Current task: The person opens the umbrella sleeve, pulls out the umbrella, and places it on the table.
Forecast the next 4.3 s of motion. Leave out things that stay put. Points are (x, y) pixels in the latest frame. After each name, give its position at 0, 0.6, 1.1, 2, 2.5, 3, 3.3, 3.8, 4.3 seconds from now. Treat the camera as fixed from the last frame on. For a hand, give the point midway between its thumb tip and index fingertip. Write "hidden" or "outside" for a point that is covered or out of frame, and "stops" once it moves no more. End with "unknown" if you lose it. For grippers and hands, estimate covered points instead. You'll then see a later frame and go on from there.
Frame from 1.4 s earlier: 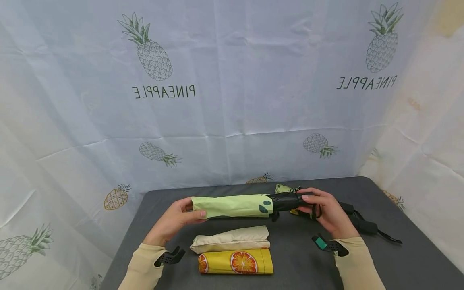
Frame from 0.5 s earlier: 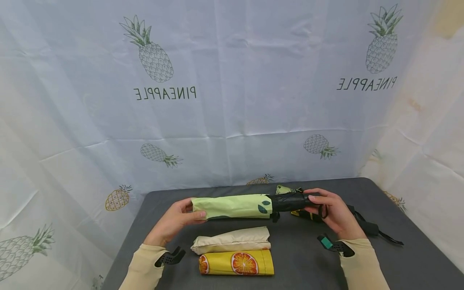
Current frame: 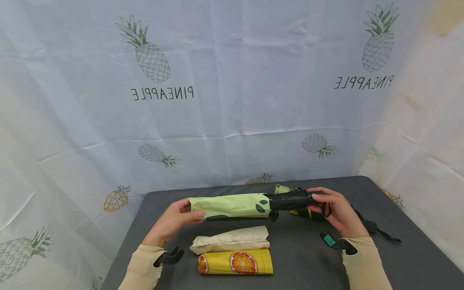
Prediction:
green umbrella sleeve with leaf print: (230, 205) (228, 207) (221, 215) (231, 228) stops
black and green folded umbrella: (280, 202) (283, 204) (307, 213) (330, 227) (341, 232) stops
black and green folded umbrella: hidden hidden hidden (272, 212) (272, 212) (272, 212) (272, 212) (270, 206) (271, 198)
left hand: (203, 211) (200, 212) (195, 219) (207, 234) (210, 238) (204, 211) (205, 207) (211, 215) (205, 205)
right hand: (312, 194) (319, 195) (345, 208) (368, 228) (377, 239) (365, 215) (292, 205) (268, 211) (267, 202)

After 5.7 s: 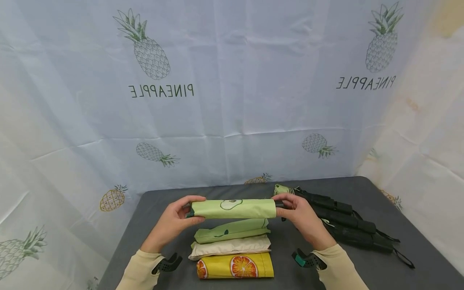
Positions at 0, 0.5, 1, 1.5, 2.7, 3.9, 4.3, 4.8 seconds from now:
green umbrella sleeve with avocado print: (233, 209) (234, 210) (232, 208) (229, 207) (227, 207) (225, 205) stops
right hand: (271, 207) (270, 209) (276, 207) (279, 206) (285, 201) (295, 198) (297, 197) (303, 197)

